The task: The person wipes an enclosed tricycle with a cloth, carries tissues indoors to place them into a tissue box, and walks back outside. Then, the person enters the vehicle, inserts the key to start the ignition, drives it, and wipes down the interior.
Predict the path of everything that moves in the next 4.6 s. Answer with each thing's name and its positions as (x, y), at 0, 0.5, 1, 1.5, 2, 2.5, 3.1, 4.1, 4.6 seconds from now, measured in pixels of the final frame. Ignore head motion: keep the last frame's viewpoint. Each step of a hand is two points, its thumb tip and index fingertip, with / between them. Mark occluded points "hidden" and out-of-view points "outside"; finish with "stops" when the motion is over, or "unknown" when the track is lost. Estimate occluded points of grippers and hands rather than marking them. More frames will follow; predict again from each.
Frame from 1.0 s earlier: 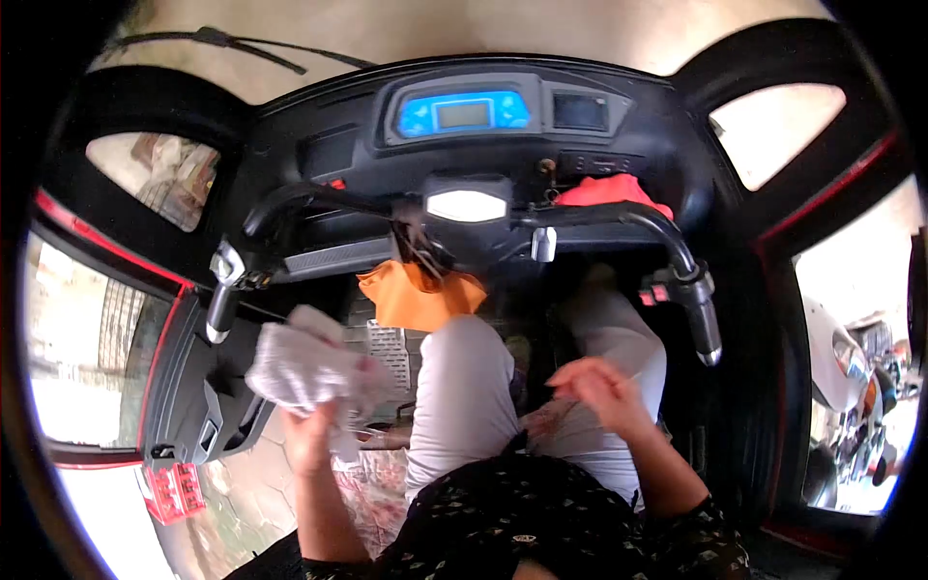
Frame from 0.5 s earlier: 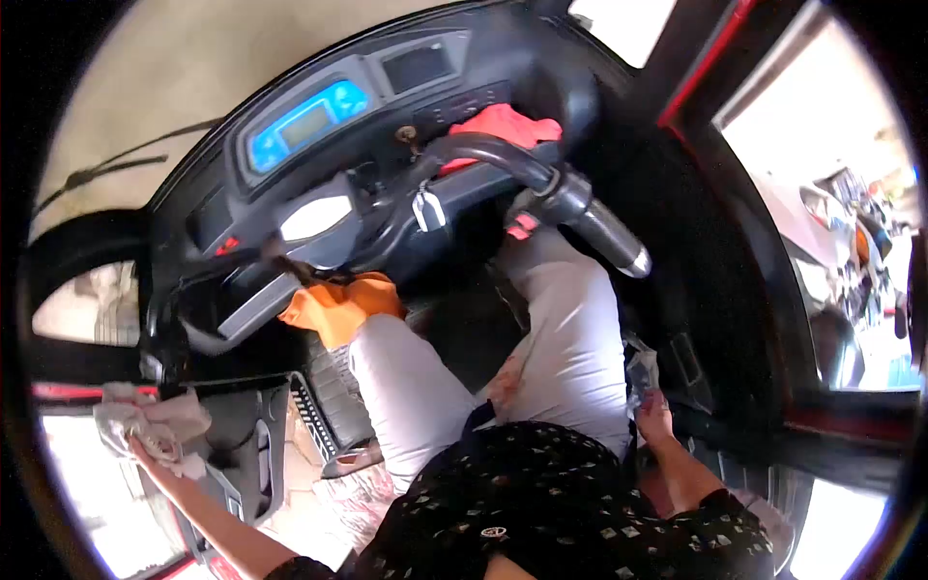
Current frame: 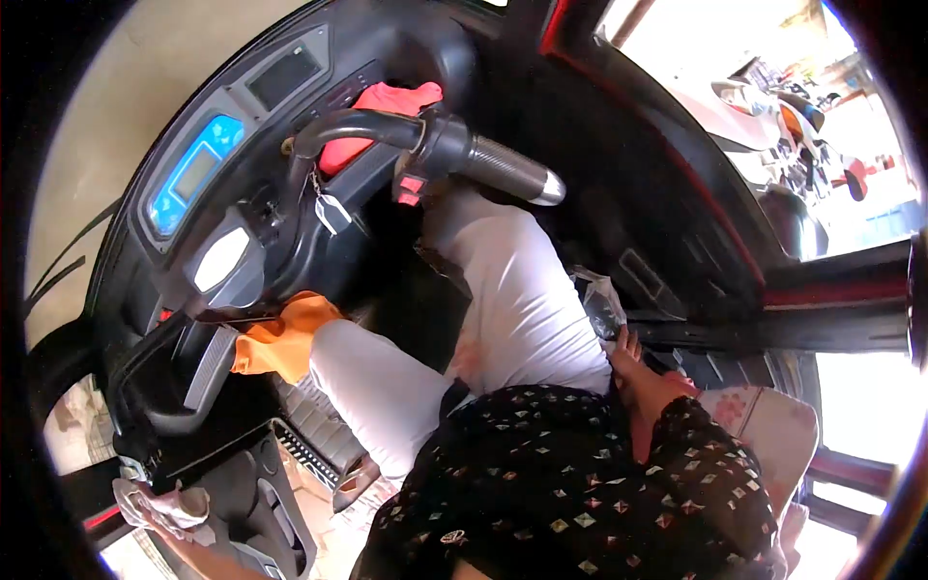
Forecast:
white cleaning cloth: (164, 509) (163, 488) (165, 496) (185, 537) (173, 520) (162, 519) outside (247, 579) outside
black and red tricycle door with window: (210, 534) (210, 534) (210, 534) (210, 534) (210, 534) (210, 534) (191, 579) (188, 566) (188, 572)
left hand: (144, 486)/(141, 478) (156, 497)/(149, 485) (170, 510)/(164, 502) (186, 542)/(183, 539) (171, 531)/(171, 530) (162, 528)/(162, 514) outside outside/(247, 578) outside
right hand: (598, 351)/(625, 324) (601, 339)/(609, 320) (568, 338)/(577, 321) (557, 342)/(566, 327) (552, 334)/(562, 322) (579, 296)/(591, 287) (164, 474)/(148, 467) (181, 487)/(184, 476) (185, 503)/(186, 492)

